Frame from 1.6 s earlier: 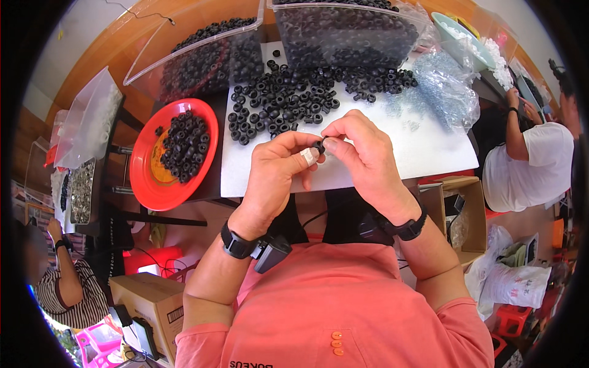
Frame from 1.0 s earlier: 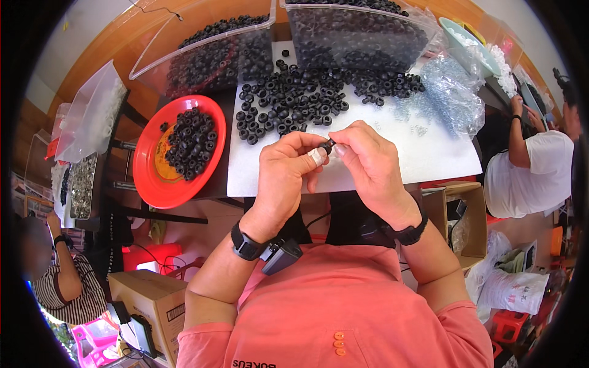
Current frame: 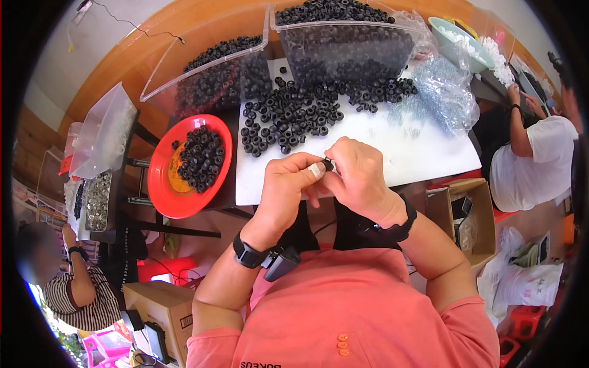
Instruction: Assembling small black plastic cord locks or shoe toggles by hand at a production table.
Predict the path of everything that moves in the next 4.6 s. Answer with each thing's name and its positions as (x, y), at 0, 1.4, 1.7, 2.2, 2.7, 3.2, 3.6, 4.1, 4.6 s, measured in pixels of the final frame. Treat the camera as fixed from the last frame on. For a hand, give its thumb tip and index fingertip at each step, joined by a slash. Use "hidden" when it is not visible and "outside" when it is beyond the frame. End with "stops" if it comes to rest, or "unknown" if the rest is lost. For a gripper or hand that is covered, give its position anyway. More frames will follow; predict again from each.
black cord lock barrel: (285, 149) (291, 153) (294, 158) (298, 166) (300, 170) (297, 168) (291, 166) stops
left hand: (320, 166)/(328, 165) (285, 160)/(289, 148) (293, 168)/(295, 155) (297, 169)/(301, 158) (300, 176)/(294, 139) (294, 169)/(291, 147) (289, 170)/(293, 162) stops
right hand: (327, 166)/(338, 160) (367, 141)/(372, 137) (318, 154)/(321, 149) (309, 160)/(308, 156) (312, 163)/(313, 159) (307, 175)/(305, 168) (320, 138)/(316, 136) (328, 144)/(322, 138) (318, 150)/(317, 144)

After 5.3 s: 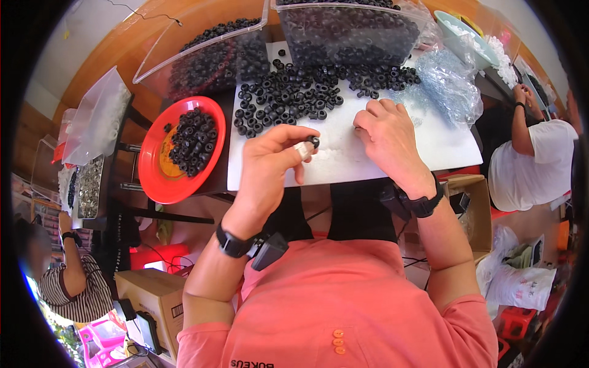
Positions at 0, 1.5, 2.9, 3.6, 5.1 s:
black cord lock barrel: (313, 141) (316, 148) (319, 151) (319, 151) hidden
left hand: (308, 146)/(314, 135) (314, 153)/(316, 145) (316, 153)/(318, 149) (312, 151)/(318, 158) (329, 159)/(339, 149)
right hand: (363, 130)/(362, 127) (330, 148)/(328, 142) (329, 148)/(331, 144) (318, 157)/(328, 145) (350, 144)/(349, 140)

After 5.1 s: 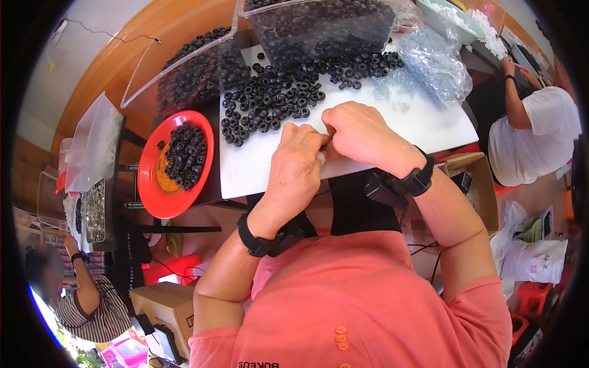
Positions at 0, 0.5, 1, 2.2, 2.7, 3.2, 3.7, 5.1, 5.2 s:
left hand: (319, 156)/(328, 144) (321, 156)/(331, 146) (330, 142)/(327, 138) (330, 140)/(327, 137) (329, 141)/(329, 139) (335, 133)/(328, 133) (338, 150)/(335, 143) (366, 175)/(367, 124) (364, 176)/(364, 127)
right hand: (339, 137)/(338, 134) (340, 142)/(342, 141) (340, 127)/(339, 125) (348, 133)/(344, 135) (344, 136)/(340, 138) (345, 132)/(342, 134) (350, 125)/(351, 127) (387, 126)/(387, 108) (387, 126)/(387, 108)

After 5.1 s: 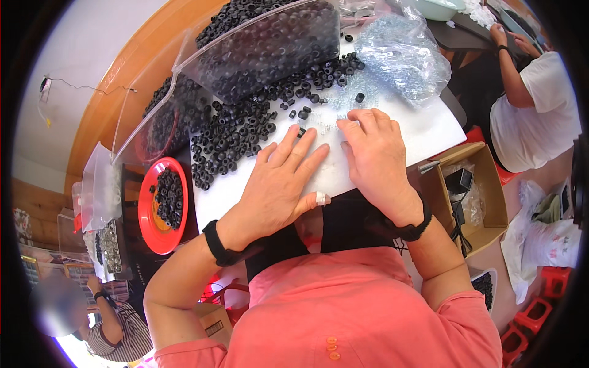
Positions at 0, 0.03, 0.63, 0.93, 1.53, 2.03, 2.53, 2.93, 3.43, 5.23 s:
black cord lock barrel: hidden hidden hidden hidden (294, 149) (294, 149) (297, 148) (300, 161) (297, 170) (284, 176)
left hand: (328, 202)/(324, 147) (326, 204)/(322, 150) (336, 184)/(328, 123) (322, 212)/(318, 153) (299, 217)/(292, 174) (254, 195)/(255, 184) (283, 159)/(289, 148) (294, 175)/(294, 166) (294, 185)/(295, 170) (272, 188)/(276, 176)
right hand: (349, 143)/(345, 124) (349, 144)/(346, 124) (345, 138)/(341, 123) (350, 141)/(344, 128) (350, 142)/(349, 134) (312, 156)/(312, 150) (324, 153)/(315, 149) (310, 161)/(304, 156) (300, 170)/(294, 165) (315, 140)/(310, 138)

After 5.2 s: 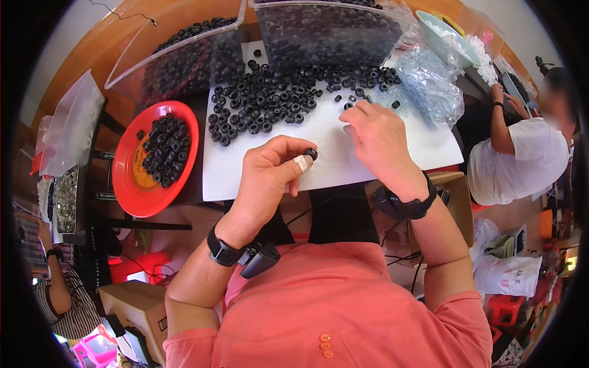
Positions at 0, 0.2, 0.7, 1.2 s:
right hand: (352, 128)/(350, 124) (369, 117)/(367, 113) (400, 109)/(400, 106) (340, 98)/(336, 96)

